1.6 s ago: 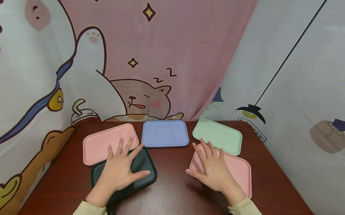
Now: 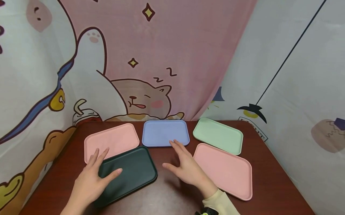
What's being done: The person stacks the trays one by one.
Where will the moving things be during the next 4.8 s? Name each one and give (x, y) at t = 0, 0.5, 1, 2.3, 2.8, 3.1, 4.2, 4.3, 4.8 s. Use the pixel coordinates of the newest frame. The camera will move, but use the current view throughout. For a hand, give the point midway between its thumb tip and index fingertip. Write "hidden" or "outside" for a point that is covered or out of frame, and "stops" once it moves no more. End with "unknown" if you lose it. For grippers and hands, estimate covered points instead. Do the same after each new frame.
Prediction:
dark green tray: (125, 175) (125, 175) (125, 175) (125, 176) (126, 176) (127, 174) (141, 165) (142, 165) (149, 163)
left hand: (117, 159) (108, 161) (101, 164) (96, 179) (97, 178) (97, 176) (111, 164) (113, 162) (120, 158)
right hand: (170, 153) (162, 155) (158, 157) (156, 164) (158, 163) (160, 164) (174, 157) (175, 157) (183, 157)

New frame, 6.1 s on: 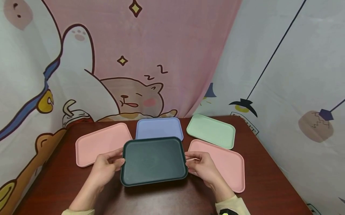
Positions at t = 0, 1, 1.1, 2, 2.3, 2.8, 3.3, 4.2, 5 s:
dark green tray: (154, 161) (155, 164) (155, 165) (155, 169) (154, 170) (154, 172) stops
left hand: (127, 155) (130, 158) (131, 159) (131, 163) (131, 164) (131, 166) (131, 167) (131, 161) (156, 148)
right hand: (189, 159) (189, 164) (189, 165) (189, 169) (189, 170) (189, 171) (188, 172) (194, 169) (225, 165)

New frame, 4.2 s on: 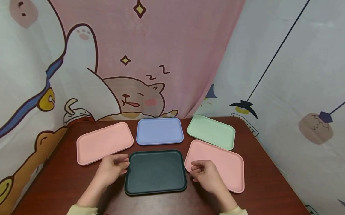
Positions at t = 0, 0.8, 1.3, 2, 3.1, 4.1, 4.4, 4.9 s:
pink tray: (215, 165) (215, 165) (215, 165) (215, 165) (216, 164) (215, 160) (212, 160) (203, 160)
left hand: (132, 160) (157, 148) (173, 146) (189, 147) (194, 148) (190, 145) (187, 146) (177, 148)
right hand: (195, 169) (225, 165) (245, 169) (252, 175) (250, 176) (249, 170) (246, 169) (238, 166)

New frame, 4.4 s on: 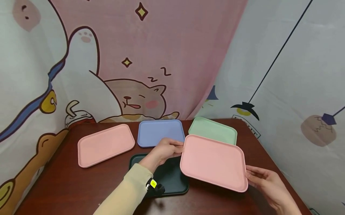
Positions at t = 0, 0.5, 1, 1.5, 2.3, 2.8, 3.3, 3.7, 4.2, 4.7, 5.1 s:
pink tray: (214, 162) (205, 162) (200, 161) (193, 160) (180, 163) (174, 165) (169, 166) (166, 166) (163, 167) (160, 168) (159, 170)
left hand: (189, 148) (179, 150) (172, 150) (165, 151) (153, 156) (147, 158) (142, 161) (139, 162) (137, 163) (135, 165) (134, 166)
right hand: (248, 171) (241, 168) (235, 165) (229, 163) (215, 163) (209, 163) (202, 165) (199, 164) (196, 165) (193, 166) (191, 168)

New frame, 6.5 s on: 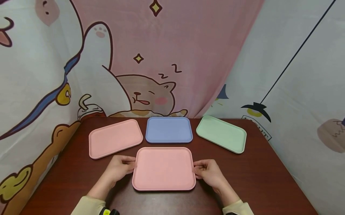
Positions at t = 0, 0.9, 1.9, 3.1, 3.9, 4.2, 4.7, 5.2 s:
left hand: (140, 163) (141, 164) (142, 136) (148, 128) stops
right hand: (197, 168) (198, 169) (206, 138) (198, 132) (195, 134) (196, 133) stops

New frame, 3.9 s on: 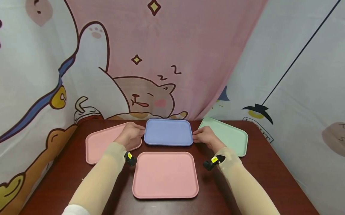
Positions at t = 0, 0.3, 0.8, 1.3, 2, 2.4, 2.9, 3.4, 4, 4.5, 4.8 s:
blue tray: (168, 132) (169, 132) (169, 131) (170, 133) (168, 139) (168, 140) (169, 142) (170, 146) (170, 151) (169, 156) (169, 159)
left hand: (148, 130) (148, 131) (149, 131) (148, 133) (143, 138) (142, 140) (141, 141) (142, 145) (142, 150) (141, 155) (141, 158)
right hand: (196, 136) (196, 136) (197, 135) (199, 136) (201, 142) (201, 145) (203, 146) (204, 151) (205, 155) (205, 161) (205, 164)

